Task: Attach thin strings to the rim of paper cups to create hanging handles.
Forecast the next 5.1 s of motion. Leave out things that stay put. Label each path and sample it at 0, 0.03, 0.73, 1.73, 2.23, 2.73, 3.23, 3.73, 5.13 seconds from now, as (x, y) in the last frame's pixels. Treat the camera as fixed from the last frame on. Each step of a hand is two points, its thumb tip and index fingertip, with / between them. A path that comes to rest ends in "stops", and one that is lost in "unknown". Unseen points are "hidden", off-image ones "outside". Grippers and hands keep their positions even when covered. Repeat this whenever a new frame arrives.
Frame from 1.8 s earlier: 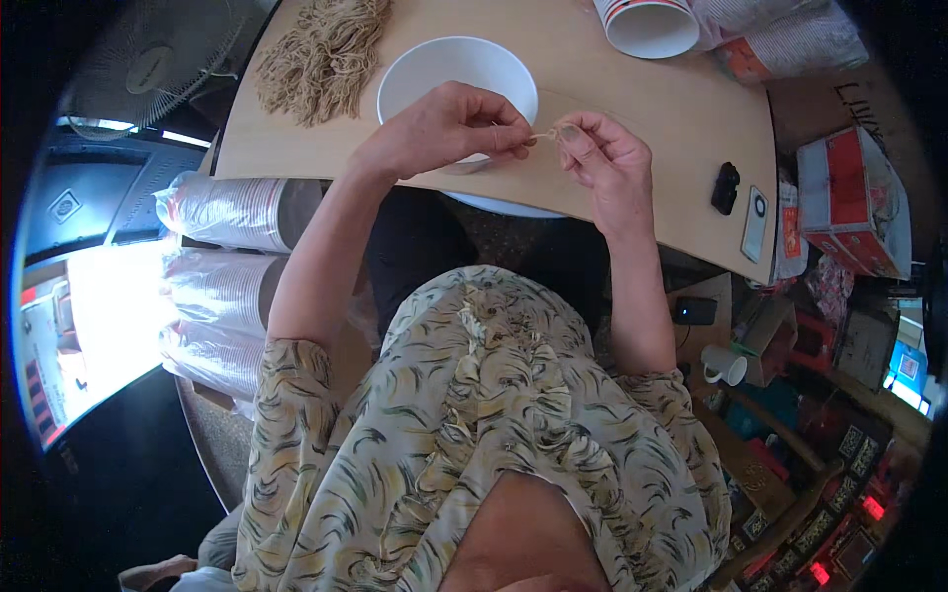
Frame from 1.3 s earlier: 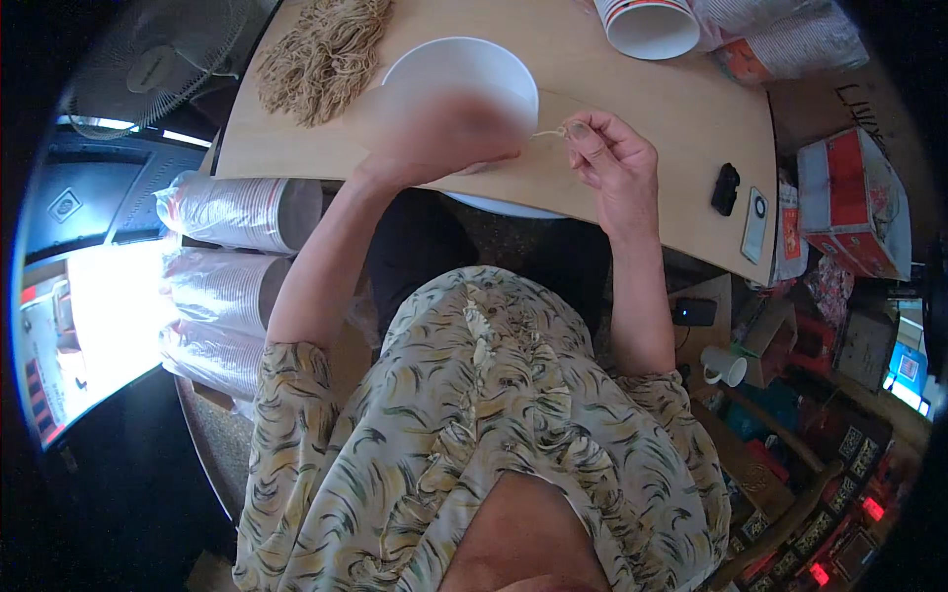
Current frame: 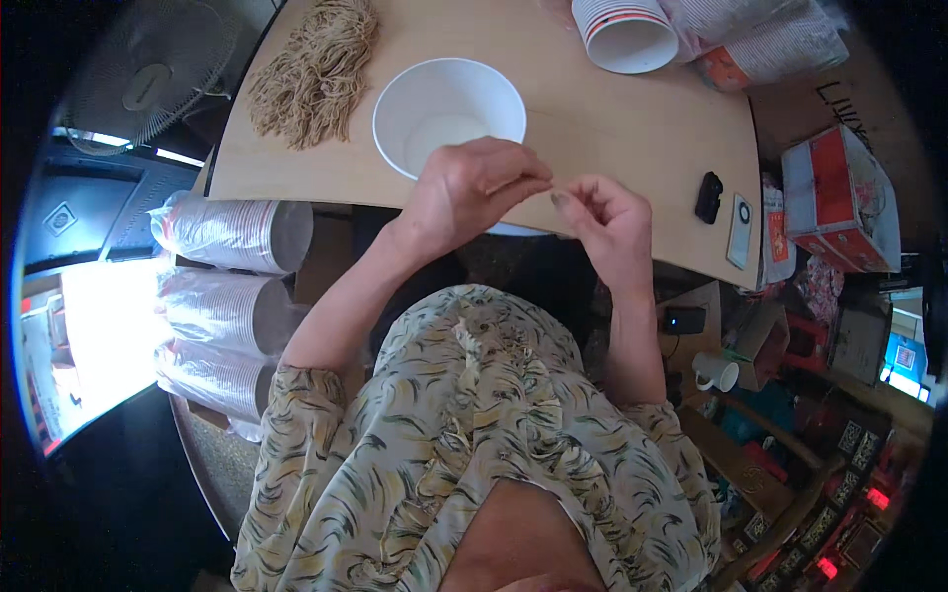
orange paper cup with white inside: (449, 118) (449, 118) (436, 117) (457, 93) (457, 93) (457, 93) (457, 93) (457, 93) (459, 109)
thin beige string: (554, 188) (556, 193) (608, 213) (565, 91) (527, 129) (510, 146) (502, 151) (501, 167) (502, 130)
left hand: (536, 186)/(540, 172) (534, 191)/(539, 178) (504, 184)/(510, 159) (526, 155)/(535, 148) (516, 234)/(521, 226) (476, 269)/(474, 260) (467, 265)/(459, 252) (465, 258)/(462, 251) (466, 149)/(464, 141)
right hand: (561, 190)/(563, 196) (560, 197)/(564, 204) (683, 254)/(664, 248) (596, 110)/(567, 106) (543, 164)/(527, 163) (497, 222)/(499, 194) (473, 267)/(477, 256) (487, 257)/(488, 258) (487, 159)/(495, 158)

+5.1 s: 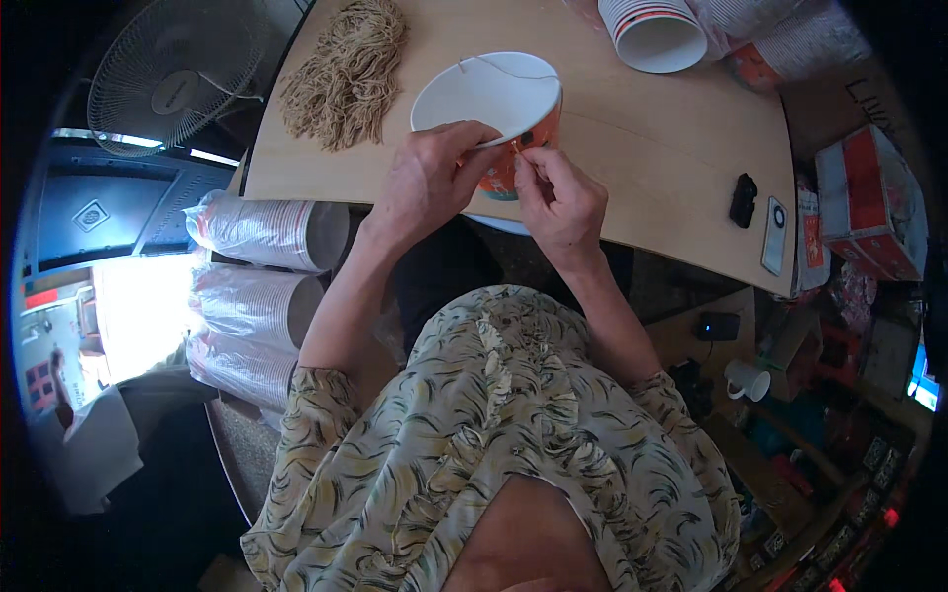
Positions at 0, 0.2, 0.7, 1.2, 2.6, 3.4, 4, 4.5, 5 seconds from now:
orange paper cup with white inside: (489, 112) (492, 115) (502, 130) (506, 135) (481, 136) stops
thin beige string: (533, 133) (555, 126) (564, 141) (562, 133) (487, 130) (471, 179) (473, 185) (506, 133) (503, 132)
left hand: (497, 152)/(495, 144) (508, 171)/(511, 155) (513, 197)/(521, 185) (502, 176)/(501, 169) (490, 125)/(509, 121) (484, 132)/(508, 138) (494, 135)/(512, 149) (492, 138)/(507, 141) (478, 133)/(494, 140)
right hand: (519, 162)/(527, 161) (522, 172)/(530, 171) (563, 196)/(564, 167) (548, 209)/(541, 183) (524, 144)/(514, 125) (519, 153)/(518, 146) (528, 123)/(525, 124) (532, 112)/(531, 117) (521, 121)/(519, 123)

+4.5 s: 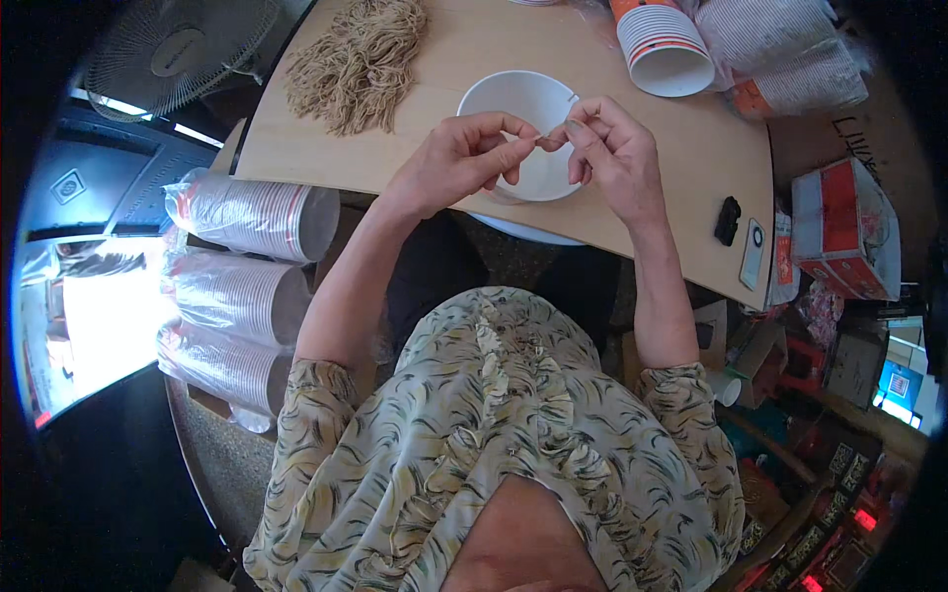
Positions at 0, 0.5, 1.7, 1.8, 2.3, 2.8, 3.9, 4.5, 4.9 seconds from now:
thin beige string: (542, 139) (538, 137) (530, 137) (529, 137) (532, 140) (529, 134) (526, 150) (533, 152) (535, 147)
left hand: (532, 142)/(539, 146) (516, 135)/(525, 144) (519, 146)/(521, 127) (516, 145)/(519, 129) (518, 146)/(524, 134) (515, 147)/(509, 142) (516, 144)/(521, 142) (523, 151)/(524, 150) (524, 154)/(524, 152)
right hand: (570, 123)/(566, 127) (558, 129)/(554, 131) (533, 131)/(529, 136) (531, 131)/(530, 137) (534, 134)/(530, 141) (550, 128)/(536, 118) (536, 158)/(538, 151) stops

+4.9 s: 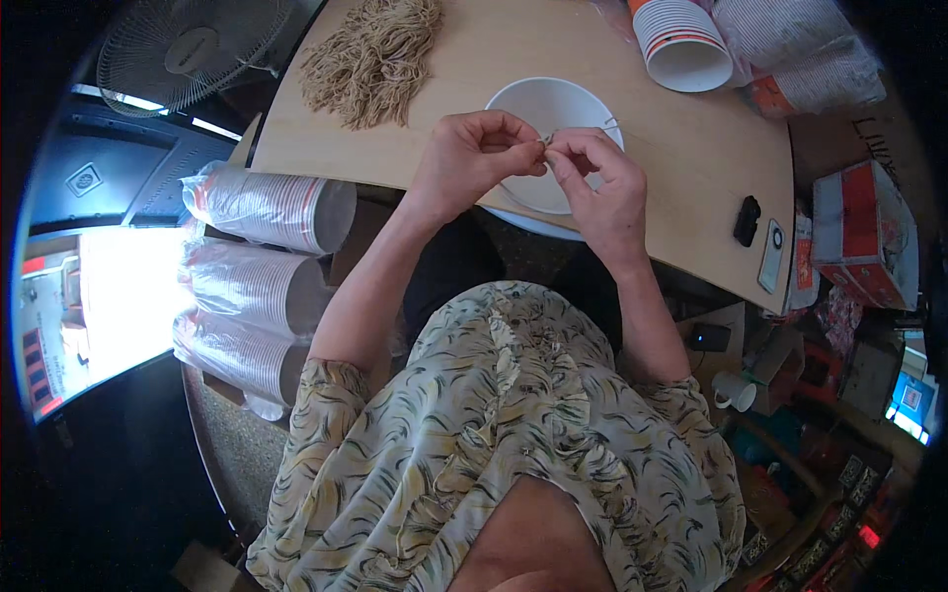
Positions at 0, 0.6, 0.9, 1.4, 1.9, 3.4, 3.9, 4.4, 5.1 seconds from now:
thin beige string: (547, 141) (550, 151) (549, 145) (550, 144) (548, 154) (554, 152) stops
left hand: (535, 148)/(536, 145) (540, 164)/(536, 150) (541, 157)/(539, 151) (542, 154)/(543, 155) (541, 159)/(541, 151) (536, 157)/(543, 134) (541, 159)/(543, 124) stops
right hand: (551, 156)/(556, 149) (555, 148)/(548, 148) (560, 146)/(550, 147) (566, 142)/(558, 133) (556, 156)/(550, 146) (566, 146)/(560, 151) (569, 143)/(563, 150) (568, 151)/(556, 150) (576, 140)/(567, 149)

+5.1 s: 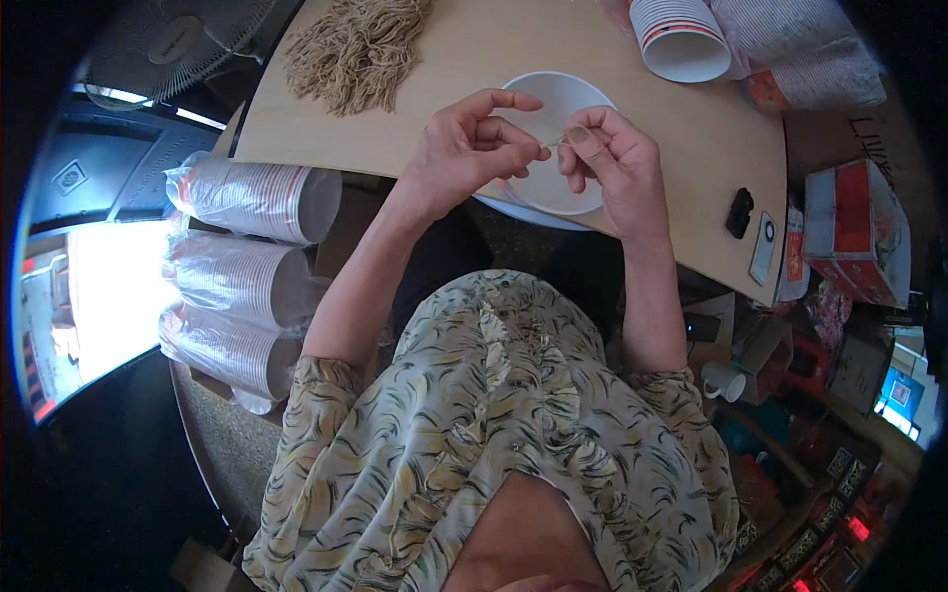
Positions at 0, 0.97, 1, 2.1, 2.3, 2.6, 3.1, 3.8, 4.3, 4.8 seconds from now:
orange paper cup with white inside: (555, 141) (555, 141) (555, 141) (557, 158) (561, 161) (573, 161) (572, 123) hidden hidden outside
thin beige string: (554, 144) (557, 144) (556, 142) (635, 157) (564, 165) (466, 184) (463, 141) hidden hidden hidden
left hand: (531, 149)/(534, 107) (538, 145)/(538, 136) (535, 147)/(534, 138) (501, 140)/(496, 96) (497, 121)/(500, 94) (487, 97)/(502, 81) (471, 69)/(477, 48) outside (193, 148)/(164, 96) (189, 225)/(131, 178)
right hand: (571, 128)/(561, 137) (570, 148)/(570, 146) (573, 147)/(572, 147) (675, 169)/(661, 163) (650, 235)/(633, 204) (710, 167)/(672, 120) (668, 129)/(631, 93) unknown

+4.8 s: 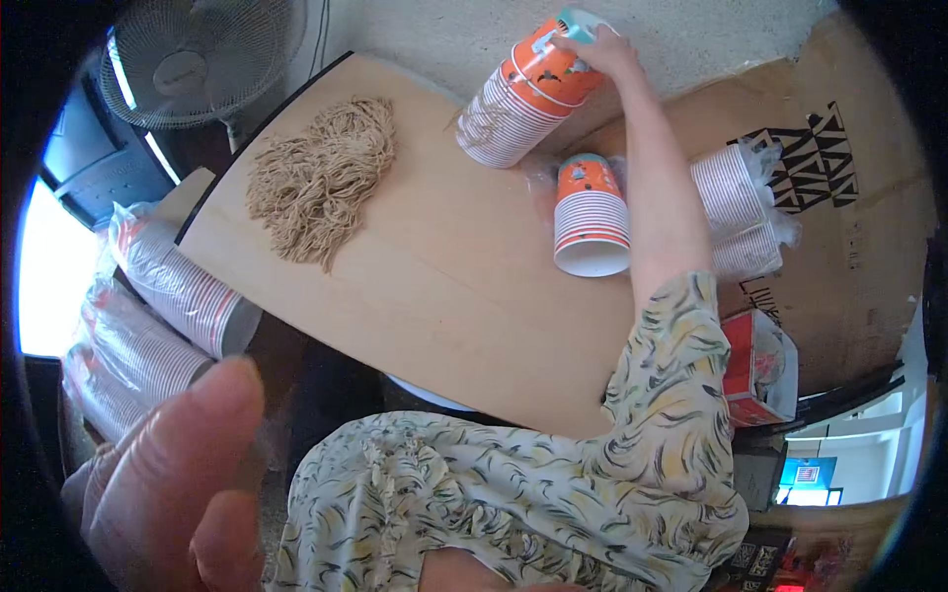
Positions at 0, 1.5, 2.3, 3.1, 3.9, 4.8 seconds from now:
orange paper cup with white inside: (560, 62) (560, 89) hidden hidden hidden hidden
orange paper cup with white inside: hidden (588, 250) (556, 336) (495, 306) (494, 298) (494, 298)
thin beige string: hidden hidden hidden hidden (354, 212) (454, 425)
left hand: (308, 521)/(345, 550) (598, 228)/(605, 218) (484, 340)/(499, 325) (466, 340)/(466, 258) (353, 228)/(352, 224) (423, 427)/(421, 423)
right hand: (558, 42)/(596, 28) (601, 224)/(589, 221) (519, 374)/(540, 355) (464, 349)/(536, 319) (469, 375)/(478, 361) (477, 432)/(474, 435)

